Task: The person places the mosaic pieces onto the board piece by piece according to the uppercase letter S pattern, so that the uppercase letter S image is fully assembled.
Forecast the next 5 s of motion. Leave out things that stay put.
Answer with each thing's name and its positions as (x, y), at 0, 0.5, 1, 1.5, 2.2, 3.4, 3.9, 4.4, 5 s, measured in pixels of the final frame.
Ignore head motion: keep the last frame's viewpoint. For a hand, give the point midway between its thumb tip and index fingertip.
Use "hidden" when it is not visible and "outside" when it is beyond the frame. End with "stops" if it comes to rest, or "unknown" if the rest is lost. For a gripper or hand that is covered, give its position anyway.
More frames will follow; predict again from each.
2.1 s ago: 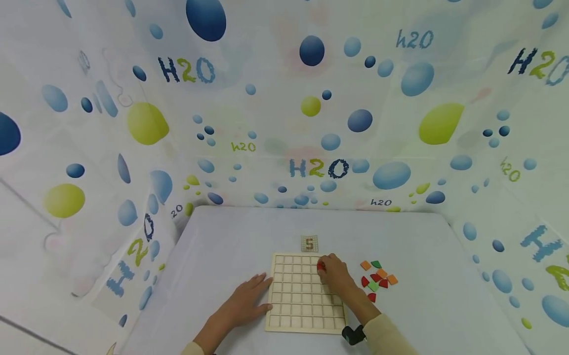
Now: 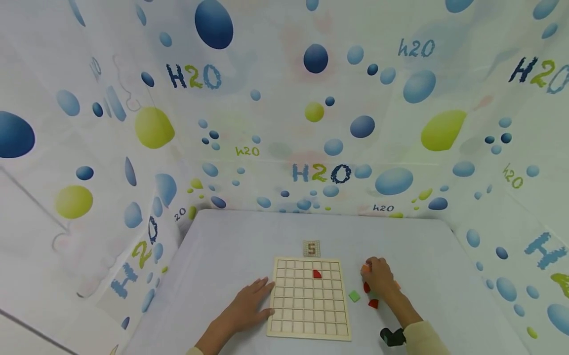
orange square tile: (365, 269) (364, 270) (342, 265) (314, 269) (308, 273) stops
red quarter-circle tile: (366, 288) (366, 288) (366, 288) (366, 288) (366, 288) hidden (365, 287) (361, 282) (332, 265)
right hand: (359, 268) (355, 269) (336, 263) (306, 268) (298, 275) (339, 275) (359, 289) (354, 285) (323, 267)

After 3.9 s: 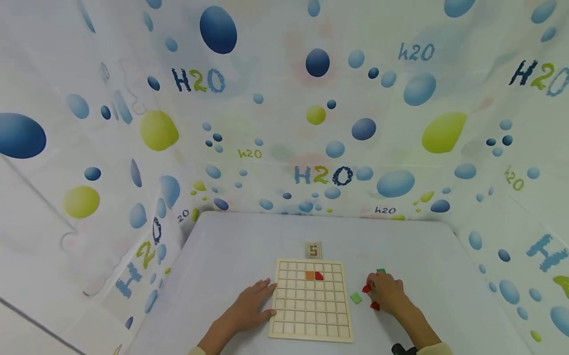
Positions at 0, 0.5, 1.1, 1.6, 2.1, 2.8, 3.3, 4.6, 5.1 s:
red quarter-circle tile: (366, 289) (363, 284) (334, 267) (303, 271) (301, 275) stops
right hand: (361, 291) (356, 287) (325, 268) (296, 271) (293, 276) (294, 278) (301, 276) (381, 283) (379, 281)

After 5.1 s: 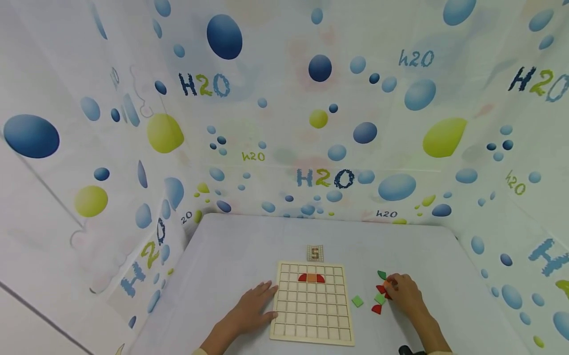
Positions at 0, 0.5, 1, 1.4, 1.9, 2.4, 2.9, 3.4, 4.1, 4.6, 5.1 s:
orange square tile: (388, 284) (384, 284) (382, 282) (381, 279) (380, 280) (376, 279) (341, 274) (305, 279) (301, 284) stops
right hand: (380, 284) (379, 284) (375, 282) (374, 279) (373, 280) (369, 280) (335, 274) (297, 280) (294, 288) stops

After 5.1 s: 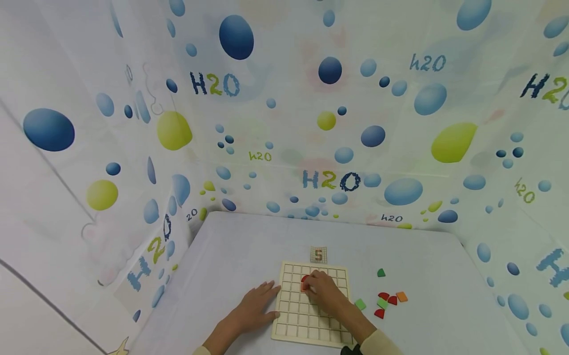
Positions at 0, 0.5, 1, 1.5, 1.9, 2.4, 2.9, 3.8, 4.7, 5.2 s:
dark green quarter-circle tile: (380, 273) (380, 273) (380, 273) (380, 273) (376, 274) (376, 274) (369, 277) (305, 294) stops
right hand: (298, 291) (323, 280) (370, 276) (379, 286) (370, 274) (369, 275) (362, 279) (297, 297) stops

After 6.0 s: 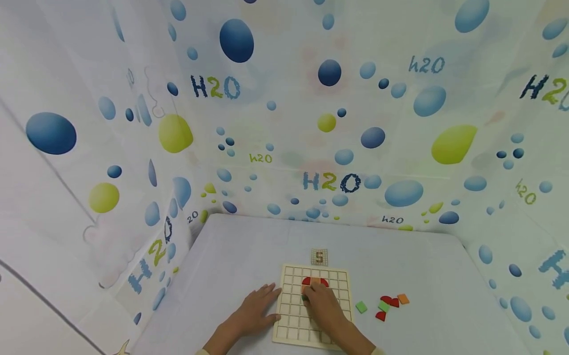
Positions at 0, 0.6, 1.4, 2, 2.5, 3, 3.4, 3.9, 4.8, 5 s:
light green square tile: (384, 307) (384, 307) (385, 307) (385, 307) (388, 309) (389, 309) (389, 310) (383, 299) (315, 299) (314, 300)
right hand: (297, 301) (299, 301) (371, 297) (376, 306) (379, 308) (381, 312) (381, 312) (374, 301) (307, 300) (306, 302)

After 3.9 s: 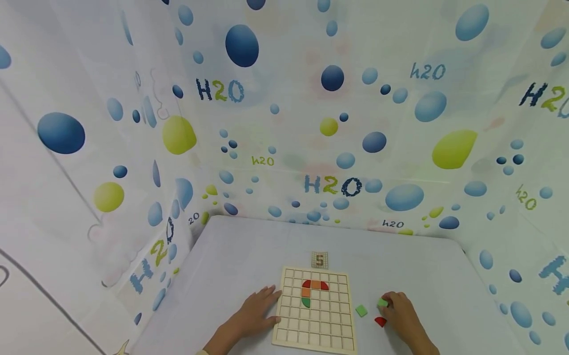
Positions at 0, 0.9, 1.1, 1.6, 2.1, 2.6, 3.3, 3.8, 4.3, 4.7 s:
light green square tile: (383, 303) (316, 302) stops
right hand: (375, 305) (308, 302) (306, 305) (307, 308) (309, 307) (351, 298) (386, 305) (385, 309) (385, 311) (375, 305)

